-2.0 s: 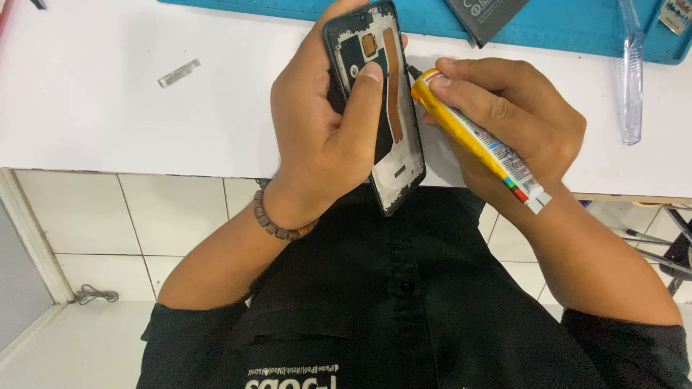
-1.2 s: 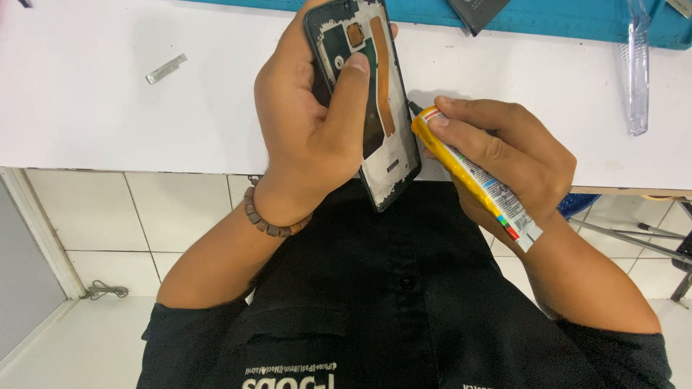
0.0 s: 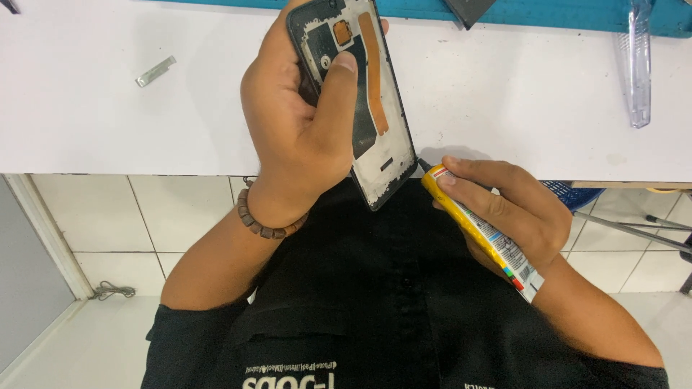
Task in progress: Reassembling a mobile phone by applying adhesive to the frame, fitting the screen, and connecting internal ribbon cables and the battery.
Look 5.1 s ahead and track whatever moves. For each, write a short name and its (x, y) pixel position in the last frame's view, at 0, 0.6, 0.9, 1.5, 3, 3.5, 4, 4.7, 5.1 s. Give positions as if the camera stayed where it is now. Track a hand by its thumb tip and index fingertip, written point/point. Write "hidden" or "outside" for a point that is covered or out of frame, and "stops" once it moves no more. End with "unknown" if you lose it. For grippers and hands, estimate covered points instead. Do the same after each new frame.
phone frame with orange ribbon cable: (358, 95) (333, 89) (239, 38) (230, 49) (233, 53) (243, 59) (254, 69) (263, 64) (266, 42)
yellow T-7000 glue tube: (479, 229) (586, 205) (589, 160) (496, 23) (465, 45) (475, 74) (481, 102) (624, 59) (625, 79)
left hand: (338, 53)/(366, 26) (310, 61)/outside outside (209, 82)/outside (286, 95)/(75, 16) (317, 103)/(88, 21) (332, 108)/(89, 23) (332, 116)/(80, 24) (223, 102)/outside
right hand: (449, 208)/(444, 179) (511, 195)/(516, 161) (504, 141)/(525, 103) (415, 13)/outside (391, 19)/outside (407, 44)/(411, 23) (415, 76)/(424, 48) (579, 46)/(598, 5) (578, 64)/(596, 27)

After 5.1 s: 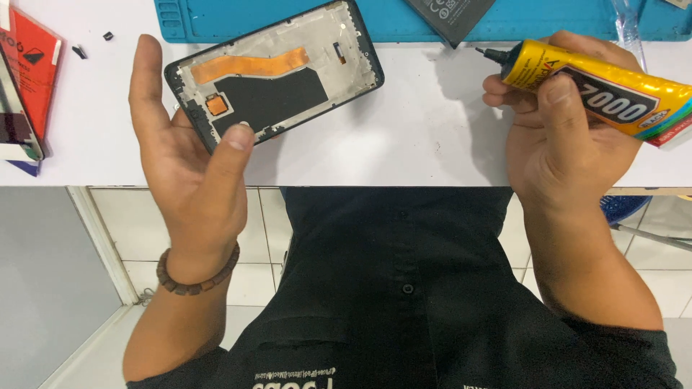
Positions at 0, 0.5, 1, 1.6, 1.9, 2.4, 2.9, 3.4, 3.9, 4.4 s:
phone frame with orange ribbon cable: (276, 78) (308, 105) (321, 98) (305, 103) (301, 100) (312, 106) stops
yellow T-7000 glue tube: (600, 93) (601, 99) (585, 106) (481, 62) (491, 78) (452, 70) (441, 58) (443, 58) (441, 61) (433, 77)
left hand: (240, 128)/(146, 49) (255, 104)/(274, 75) (310, 146)/(295, 111) (305, 129)/(276, 89) (317, 131)/(270, 79) (312, 113)/(244, 33) (315, 116)/(265, 57) (314, 116)/(263, 55) (315, 114)/(266, 59) (314, 114)/(267, 59)
right hand: (554, 81)/(569, 47) (551, 86)/(569, 52) (491, 94)/(521, 59) (406, 56)/(415, 28) (417, 68)/(425, 36) (389, 62)/(403, 38) (390, 56)/(411, 30) (391, 51)/(410, 29) (387, 52)/(399, 35) (383, 58)/(394, 49)

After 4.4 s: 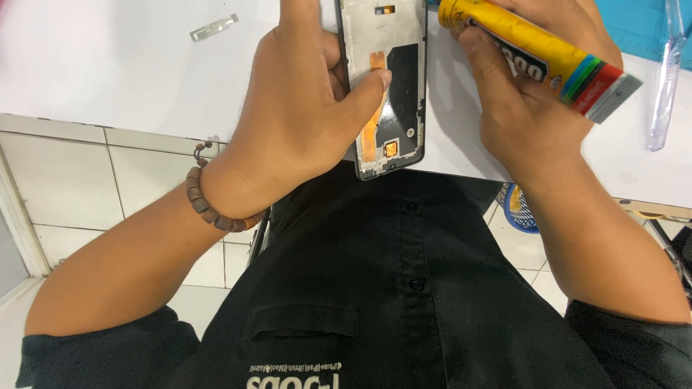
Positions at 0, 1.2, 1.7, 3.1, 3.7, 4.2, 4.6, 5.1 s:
phone frame with orange ribbon cable: (384, 66) (385, 66) (384, 66) (387, 65) (396, 46) stops
yellow T-7000 glue tube: (533, 52) (499, 122) (492, 156) (485, 225) (597, 140) (550, 124) (546, 123) (553, 124)
left hand: (378, 72)/outside (386, 64)/(340, 51) (383, 70)/(332, 74) (381, 65)/(345, 46) (377, 42)/(334, 6) (380, 43)/(359, 49) (382, 45)/(366, 43) (380, 45)/(364, 51)
right hand: (474, 20)/(497, 10) (457, 84)/(468, 70) (452, 118)/(467, 111) (443, 200)/(452, 175) (508, 144)/(560, 103) (475, 125)/(505, 115) (470, 124)/(503, 111) (485, 118)/(520, 102)

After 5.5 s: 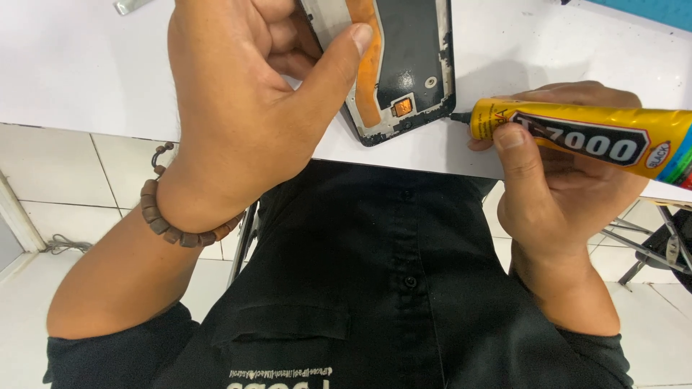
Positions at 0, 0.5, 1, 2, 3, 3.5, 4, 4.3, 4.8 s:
phone frame with orange ribbon cable: (383, 29) (383, 30) (387, 31) (387, 29) (384, 29) (384, 30) (384, 27) (373, 23) (432, 45)
yellow T-7000 glue tube: (589, 138) (605, 151) (514, 189) (523, 180) (482, 196) (484, 192) (496, 197) (598, 189) outside
left hand: (366, 26)/(341, 32) (368, 27)/(350, 26) (363, 32)/(340, 33) (361, 31)/(343, 30) (361, 28)/(341, 31) (361, 26)/(342, 29) (362, 29)/(343, 32) (352, 22)/(324, 11) (413, 54)/(378, 72)
right hand: (508, 120)/(553, 101) (551, 132)/(586, 104) (423, 163)/(449, 141) (441, 152)/(462, 133) (403, 170)/(428, 152) (403, 168)/(427, 149) (416, 162)/(437, 149) (547, 174)/(580, 151) outside

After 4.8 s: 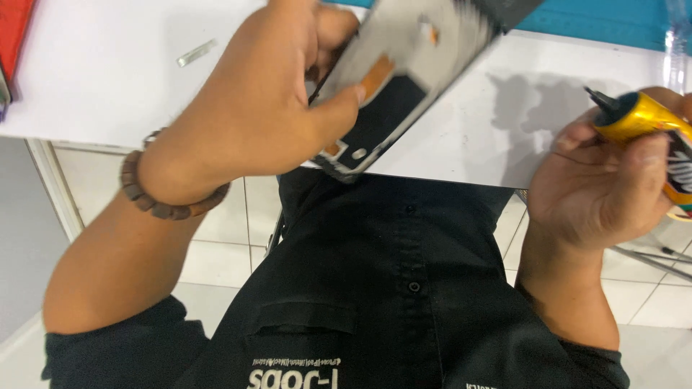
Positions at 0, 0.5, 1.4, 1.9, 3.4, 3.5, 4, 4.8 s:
phone frame with orange ribbon cable: (402, 76) (401, 112) stops
yellow T-7000 glue tube: (660, 140) outside (616, 142) (503, 110) (547, 116) (553, 116) (571, 124) (468, 183)
left hand: (370, 82)/(344, 96) (402, 101)/(460, 77) (359, 154)/(360, 32) (334, 144)/(308, 50) (334, 135)/(310, 45) (334, 136)/(310, 45) (335, 137)/(309, 42) (332, 146)/(307, 48)
right hand: (652, 137)/(682, 107) (660, 154)/(682, 104) (525, 132)/(587, 81) (421, 90)/(436, 62) (471, 84)/(484, 69) (476, 83)/(486, 71) (503, 91)/(512, 77) (402, 166)/(408, 142)

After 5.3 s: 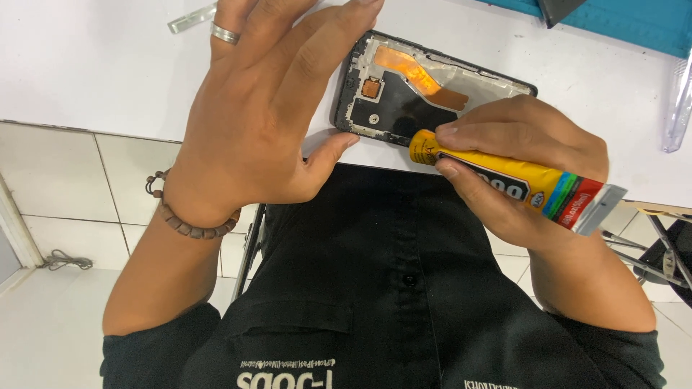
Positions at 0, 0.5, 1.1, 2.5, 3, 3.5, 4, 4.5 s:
yellow T-7000 glue tube: (510, 182) (537, 186) (567, 194) hidden outside outside outside outside
left hand: (356, 133)/(363, 15) (353, 131)/(365, 14) (352, 127)/(361, 14) outside (413, 15)/outside outside outside outside
right hand: (434, 160)/(446, 133) (458, 161)/(469, 137) (490, 164)/(498, 142) outside outside outside outside outside

